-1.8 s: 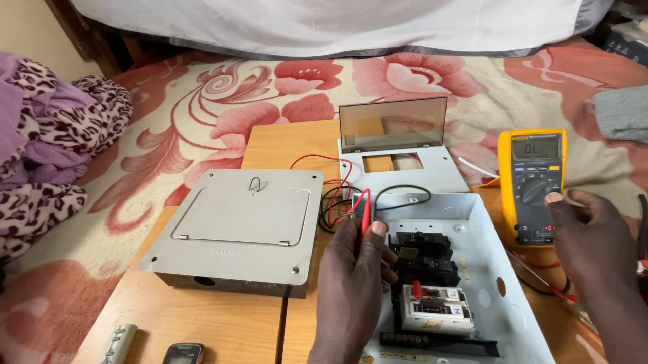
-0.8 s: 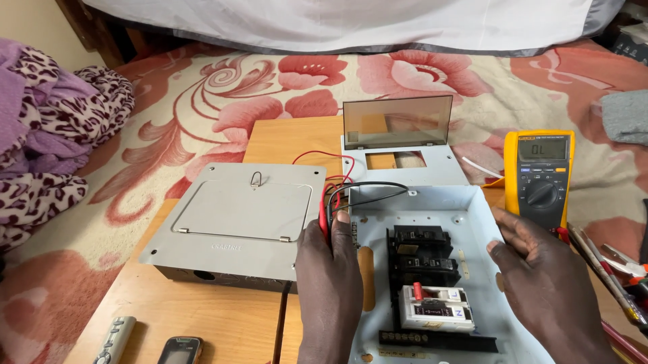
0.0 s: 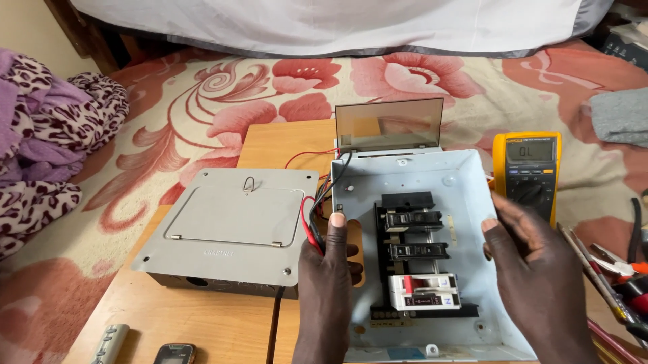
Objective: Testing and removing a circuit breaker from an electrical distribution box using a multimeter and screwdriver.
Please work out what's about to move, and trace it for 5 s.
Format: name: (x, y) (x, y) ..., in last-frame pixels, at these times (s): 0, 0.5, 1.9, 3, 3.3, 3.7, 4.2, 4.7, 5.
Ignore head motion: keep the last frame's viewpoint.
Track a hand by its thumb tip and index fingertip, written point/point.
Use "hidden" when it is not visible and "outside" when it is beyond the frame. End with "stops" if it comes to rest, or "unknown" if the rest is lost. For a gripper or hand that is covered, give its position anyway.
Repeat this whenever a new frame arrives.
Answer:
open light-blue distribution box with breakers: (417, 253) (414, 236) (415, 223) stops
red and black multimeter test probes: (313, 236) (314, 219) stops
left hand: (333, 214)/(350, 231) (330, 206)/(342, 237) (321, 223)/(341, 232) stops
right hand: (489, 224)/(488, 194) (470, 229)/(468, 222) (476, 228)/(479, 216) stops

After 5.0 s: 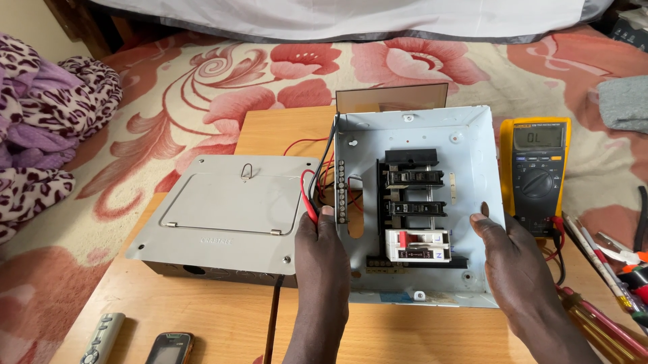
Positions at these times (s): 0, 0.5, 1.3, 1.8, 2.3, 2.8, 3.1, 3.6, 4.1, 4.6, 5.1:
right hand: (481, 216)/(481, 203) (481, 215)/(481, 202) (481, 214)/(481, 201) (480, 215)/(480, 202) (481, 215)/(477, 200) (480, 214)/(481, 199) (479, 215)/(476, 199) (476, 233)/(460, 218) (476, 236)/(457, 219) (476, 232)/(458, 211) (473, 225)/(456, 204)

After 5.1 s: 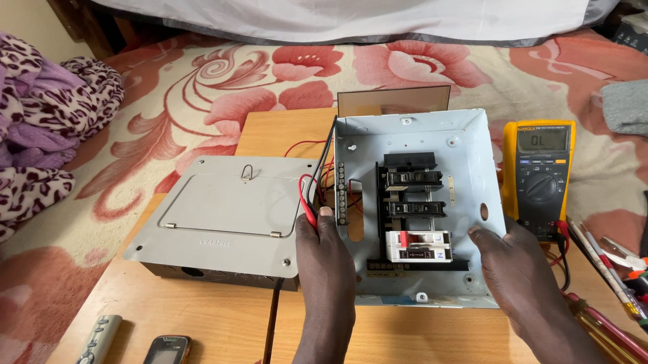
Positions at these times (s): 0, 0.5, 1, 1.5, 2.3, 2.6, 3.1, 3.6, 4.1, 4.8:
open light-blue distribution box with breakers: (416, 209) (417, 210) (416, 212) (417, 216) (417, 220) (416, 222) (411, 225) (410, 226) (408, 219) (413, 217)
red and black multimeter test probes: (310, 212) (309, 210) (310, 208) (321, 212) (324, 213) stops
left hand: (319, 211)/(335, 229) (318, 206)/(335, 210) (317, 203)/(337, 206) (352, 199)/(341, 216) (346, 202)/(350, 200) (348, 202)/(357, 210) (363, 218)/(346, 192) (367, 221)/(347, 197) (364, 219)/(332, 183) (354, 235)/(333, 179)
right hand: (477, 228)/(459, 207) (482, 246)/(471, 232) (486, 247)/(469, 232) (483, 233)/(471, 240) (483, 232)/(474, 242) (483, 232)/(480, 240) (475, 211)/(484, 217) (393, 258)/(460, 195) (396, 263)/(454, 204) (474, 215)/(477, 215)

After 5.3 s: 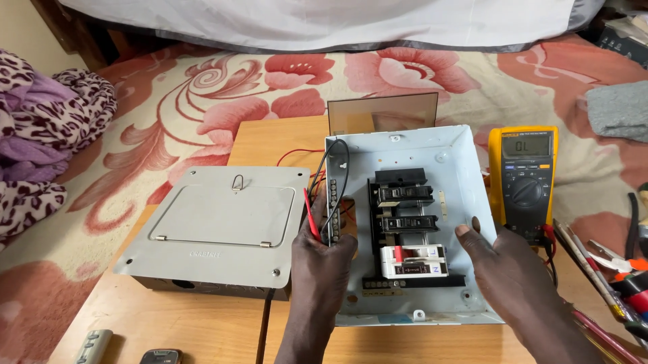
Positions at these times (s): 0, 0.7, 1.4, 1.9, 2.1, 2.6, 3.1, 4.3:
open light-blue distribution box with breakers: (408, 225) (407, 237) (406, 250) (406, 251) (407, 251) (409, 253) (419, 259) (415, 241)
left hand: (345, 243)/(324, 187) (346, 228)/(349, 212) (347, 228)/(338, 246) (327, 224)/(333, 248) (323, 219)/(334, 251) (338, 229)/(335, 259) (345, 217)/(333, 250) (321, 196)/(347, 235)
right hand: (463, 225)/(459, 238) (472, 238)/(467, 247) (468, 250)/(465, 268) (466, 249)/(466, 272) (466, 249)/(461, 261) (454, 238)/(450, 237) (457, 223)/(459, 220) (476, 220)/(462, 213)

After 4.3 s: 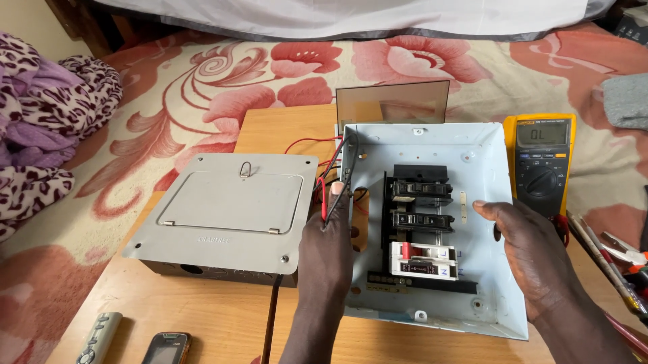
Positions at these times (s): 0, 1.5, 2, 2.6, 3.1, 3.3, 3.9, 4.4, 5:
open light-blue distribution box with breakers: (427, 229) (420, 181) (416, 183) (415, 183) (419, 183) (420, 183) (418, 181) (410, 183) (407, 181)
red and black multimeter test probes: (327, 207) (318, 199) (322, 202) (323, 200) (326, 196) stops
left hand: (334, 181)/(358, 222) (327, 180)/(336, 195) (327, 181)/(351, 192) (325, 179)/(354, 215) (335, 182)/(354, 204) (338, 183)/(356, 194) (344, 178)/(357, 213) (347, 180)/(356, 196) (354, 206)/(347, 225)
right hand: (491, 208)/(475, 202) (481, 193)/(477, 181) (479, 191)/(474, 179) (479, 190)/(474, 179) (478, 208)/(465, 208) (480, 211)/(482, 185) (479, 210)/(464, 194) (472, 205)/(458, 199) (477, 197)/(462, 190)

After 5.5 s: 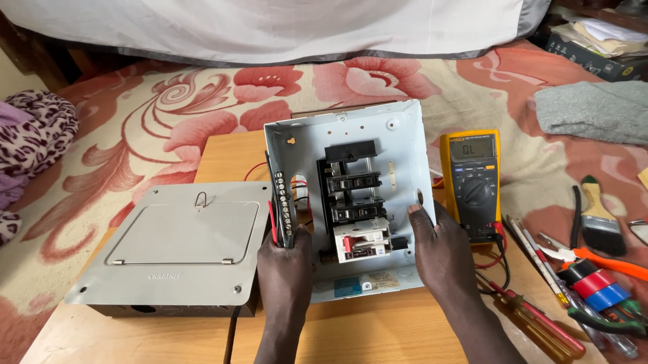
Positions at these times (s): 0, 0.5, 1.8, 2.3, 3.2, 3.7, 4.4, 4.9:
open light-blue distribution box with breakers: (352, 202) (353, 203) (357, 205) (358, 205) (352, 218) (351, 228) (372, 252) (379, 268)
red and black multimeter test probes: (276, 225) (277, 227) (278, 229) (277, 229) (274, 235) (272, 239) (281, 249) (287, 243)
black-handled screwdriver: hidden hidden hidden (529, 167) (447, 165) (429, 201) (414, 181) (418, 191)
left hand: (302, 228)/(303, 245) (301, 232)/(296, 251) (302, 234)/(305, 250) (302, 236)/(298, 255) (297, 261)/(304, 265) (297, 266)/(287, 276) (310, 273)/(304, 297) (302, 244)/(303, 274)
right hand: (416, 203)/(411, 200) (418, 201)/(408, 198) (506, 226)/(517, 232) (546, 204)/(558, 216) (448, 205)/(443, 216) (451, 242)/(450, 230) (431, 233)/(451, 258) (433, 244)/(465, 266)

